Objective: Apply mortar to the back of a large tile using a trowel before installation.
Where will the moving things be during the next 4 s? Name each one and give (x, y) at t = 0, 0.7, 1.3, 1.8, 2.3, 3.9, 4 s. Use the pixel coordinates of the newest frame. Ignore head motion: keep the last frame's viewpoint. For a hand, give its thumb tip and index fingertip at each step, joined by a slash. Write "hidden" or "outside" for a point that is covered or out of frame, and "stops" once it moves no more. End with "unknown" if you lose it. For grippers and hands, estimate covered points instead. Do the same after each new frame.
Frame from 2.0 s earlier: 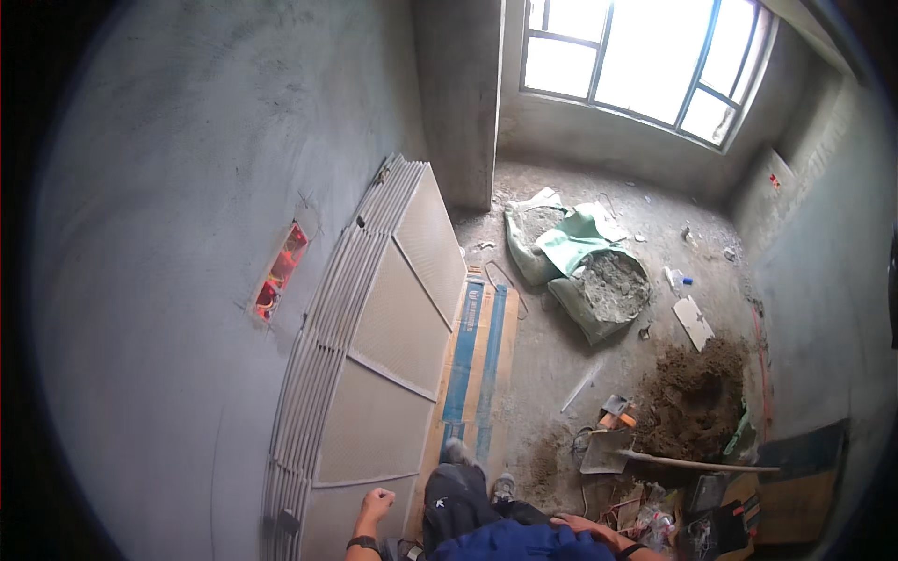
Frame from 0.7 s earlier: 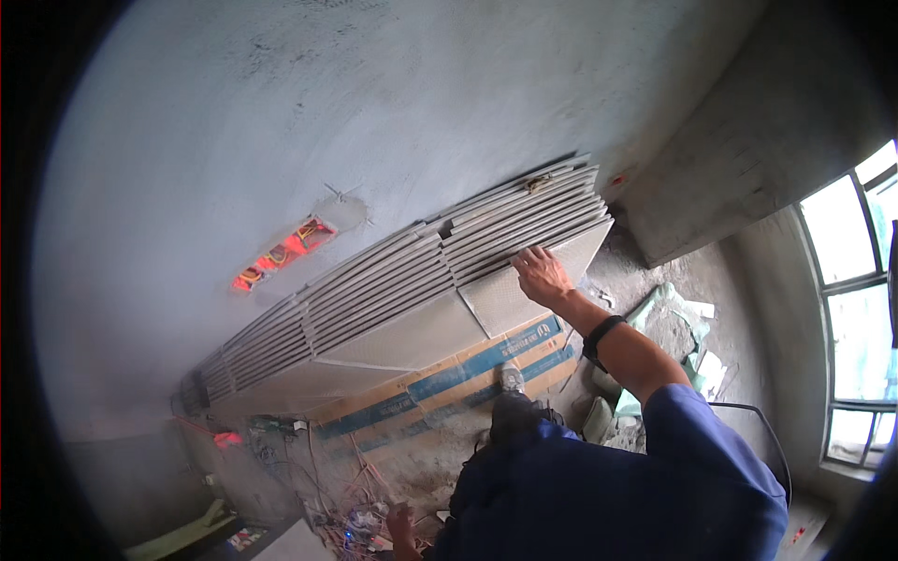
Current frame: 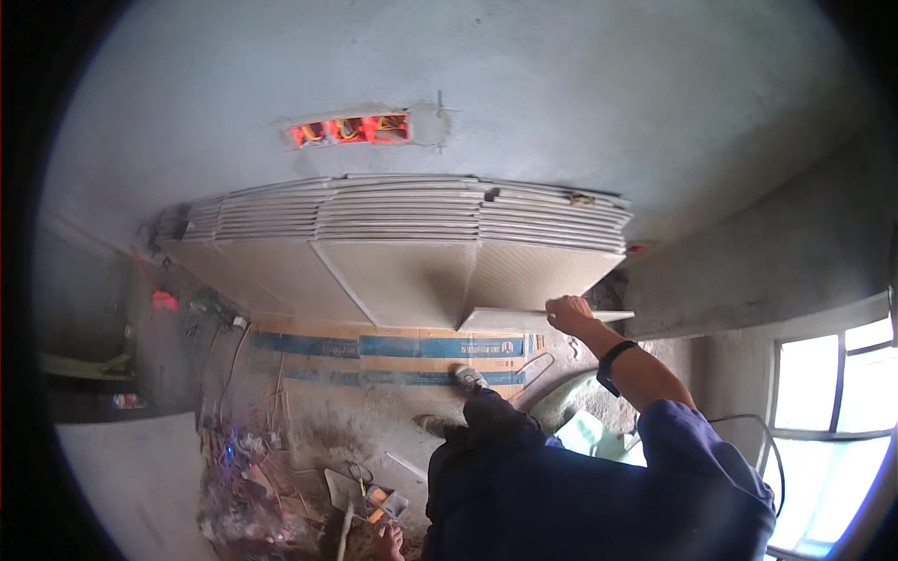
large beige tile with textured back: (530, 318) (513, 331) (281, 385) (235, 350) (200, 359) (92, 290) (90, 291)
left hand: (398, 523)/(397, 523) (412, 500)/(410, 500) (352, 417)/(354, 412) (234, 445)/(243, 429) (209, 467)/(215, 460) (107, 370)/(108, 371) (104, 369)/(105, 369)
right hand: (553, 315)/(553, 312) (551, 324)/(555, 312) (271, 503)/(272, 448) (315, 128)/(357, 91) (219, 199)/(238, 190) (81, 204)/(91, 191) (80, 203)/(89, 189)

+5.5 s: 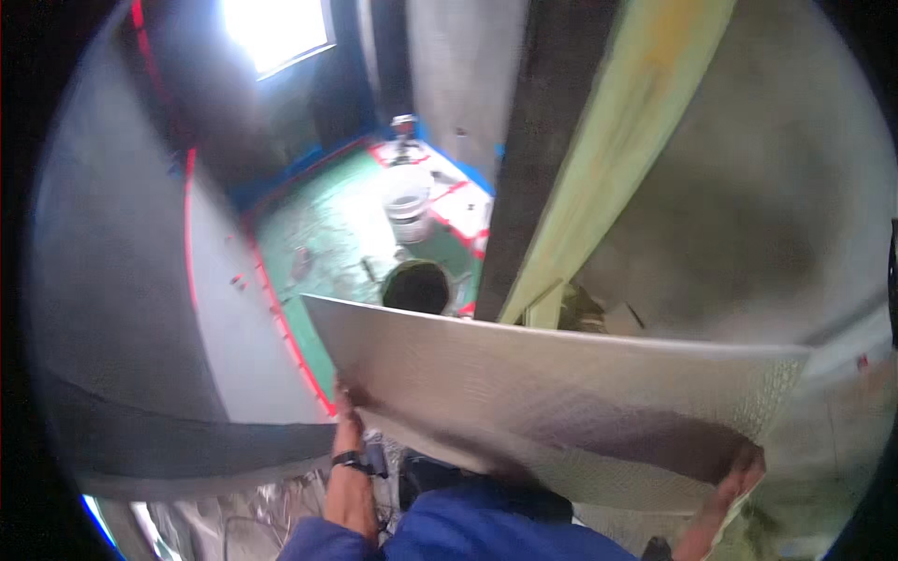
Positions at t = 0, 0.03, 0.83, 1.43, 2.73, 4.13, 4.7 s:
large beige tile with textured back: (554, 407) (569, 410) (412, 287) (342, 175) (395, 85) (422, 71) (440, 98)
left hand: (363, 372)/(376, 374) (366, 372)/(384, 374) (293, 341)/(298, 338) (278, 298)/(291, 296) (315, 67)/(318, 59) (393, 58)/(395, 57) (409, 56)/(406, 56)
right hand: (749, 462)/(752, 455) (754, 461)/(759, 452) (607, 193)/(681, 172) (410, 45)/(430, 41) (396, 57)/(407, 49) (402, 188)/(401, 196) (422, 218)/(418, 223)

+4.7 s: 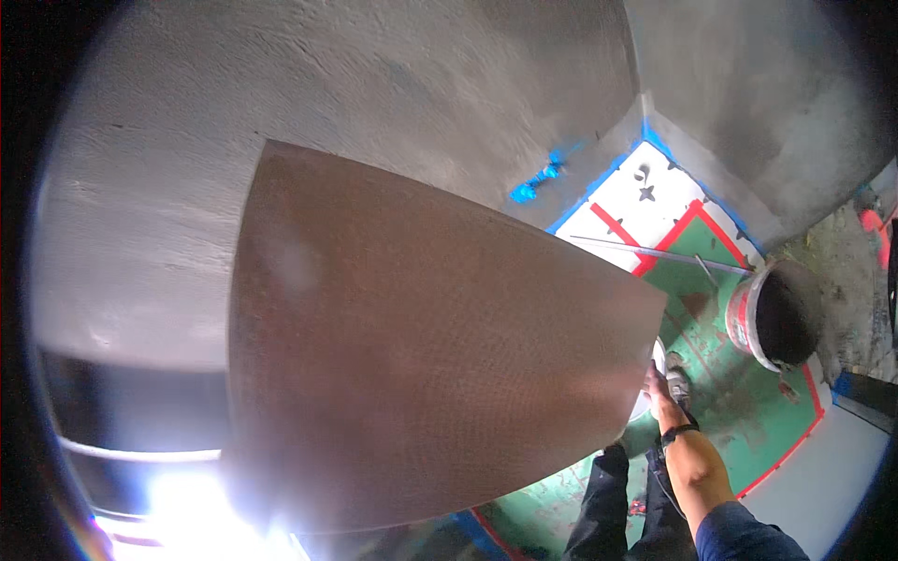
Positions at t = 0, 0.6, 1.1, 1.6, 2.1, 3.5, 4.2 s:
large beige tile with textured back: (435, 344) (548, 434) (671, 404) (612, 386) (615, 382) (646, 356) (646, 356)
metal mortar trowel: (786, 386) (786, 386) hidden hidden hidden (793, 352) (808, 383)
left hand: (312, 463)/(313, 470) (368, 490)/(385, 501) (523, 480)/(535, 491) (505, 479)/(516, 479) (510, 446)/(516, 450) (726, 444)/(720, 434) (675, 509)/(663, 497)
right hand: (665, 358)/(657, 367) (752, 364)/(743, 370) (834, 298)/(827, 291) (727, 269)/(732, 270) (731, 337)/(739, 314) (791, 415)/(789, 407) (805, 420)/(796, 411)

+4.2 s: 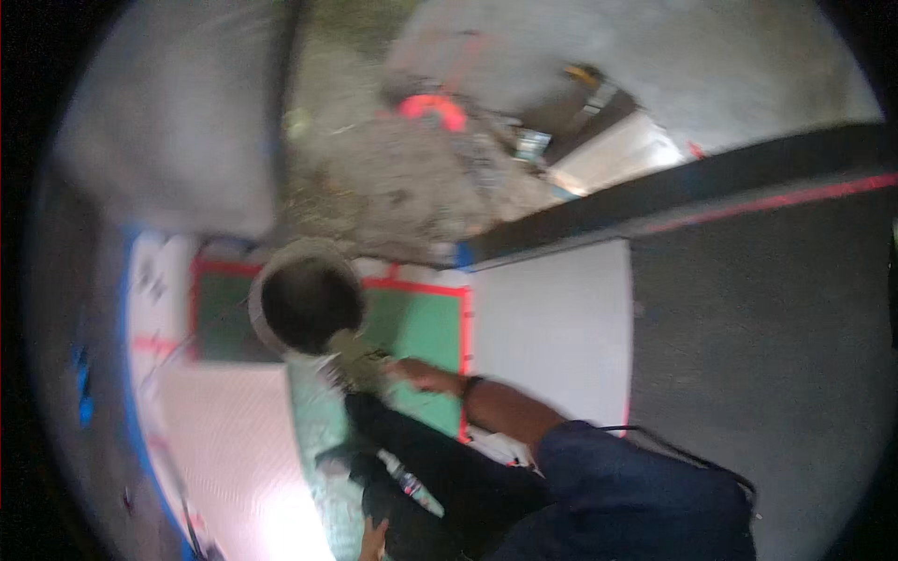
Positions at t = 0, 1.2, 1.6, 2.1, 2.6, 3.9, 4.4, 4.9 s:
metal mortar trowel: (359, 358) (316, 315) (261, 311) (307, 352) (283, 349) (304, 301) (312, 319) (319, 328)
left hand: (388, 526)/(376, 522) (425, 504)/(406, 500) (420, 503)/(408, 495) (410, 499)/(404, 494) (410, 496)/(402, 494) (384, 508)/(380, 505) (371, 517)/(372, 516) (364, 518)/(368, 516)
right hand: (383, 392)/(373, 387) (350, 320)/(359, 324) (293, 312)/(295, 305) (348, 341)/(341, 340) (312, 345)/(312, 340) (334, 297)/(335, 296) (344, 305)/(344, 306) (345, 321)/(345, 319)

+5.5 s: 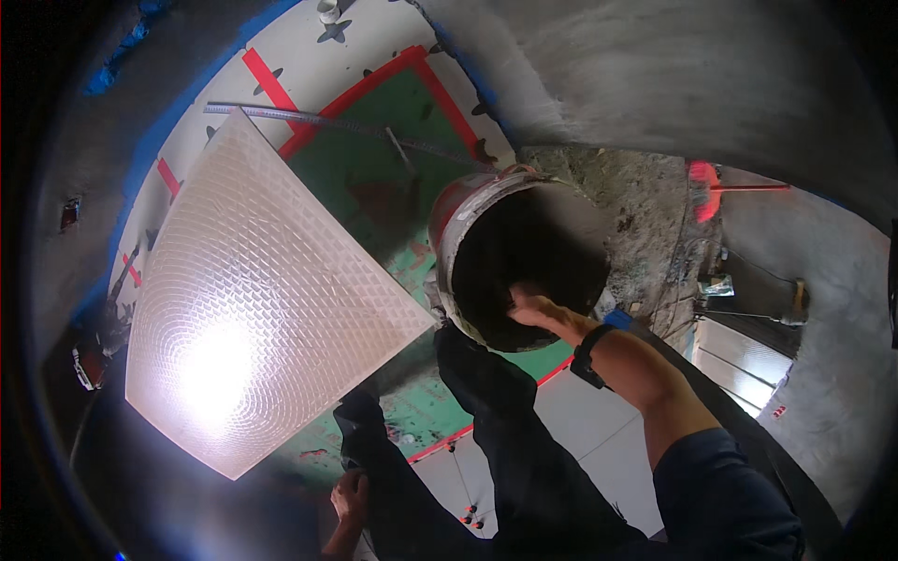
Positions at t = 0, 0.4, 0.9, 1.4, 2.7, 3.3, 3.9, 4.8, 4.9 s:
metal mortar trowel: (511, 292) (500, 282) (529, 308) (269, 355) (498, 282) (501, 285) (515, 291) (471, 418) (576, 325)
right hand: (510, 311)/(512, 299) (516, 325)/(523, 318) (555, 395)/(566, 389) (348, 454)/(352, 453) (526, 289)/(527, 281) (492, 300)/(497, 283) (537, 367)/(553, 359) (516, 500)/(527, 468) (607, 393)/(621, 358)

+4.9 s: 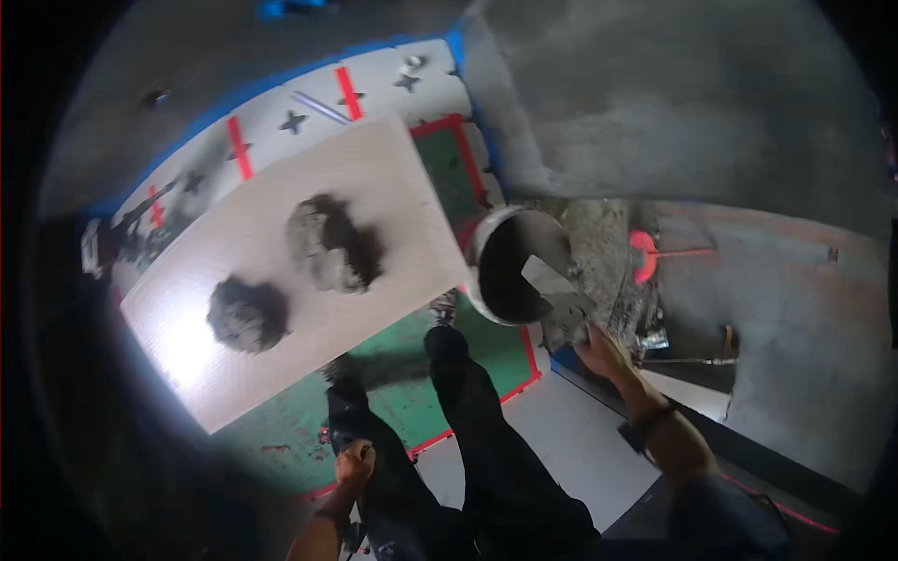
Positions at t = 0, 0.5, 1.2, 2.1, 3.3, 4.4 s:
metal mortar trowel: (558, 299) (513, 246) (496, 271) (535, 295) (522, 233) (501, 288)
left hand: (371, 451)/(368, 446) (343, 458)/(336, 453) (350, 434)/(348, 435) (342, 452)/(335, 446) (380, 451)/(378, 445) (381, 449)/(378, 441)
right hand: (580, 345)/(587, 324) (515, 268)/(516, 266) (490, 276)/(495, 270) (533, 374)/(544, 364) (523, 251)/(524, 252) (503, 294)/(503, 284)

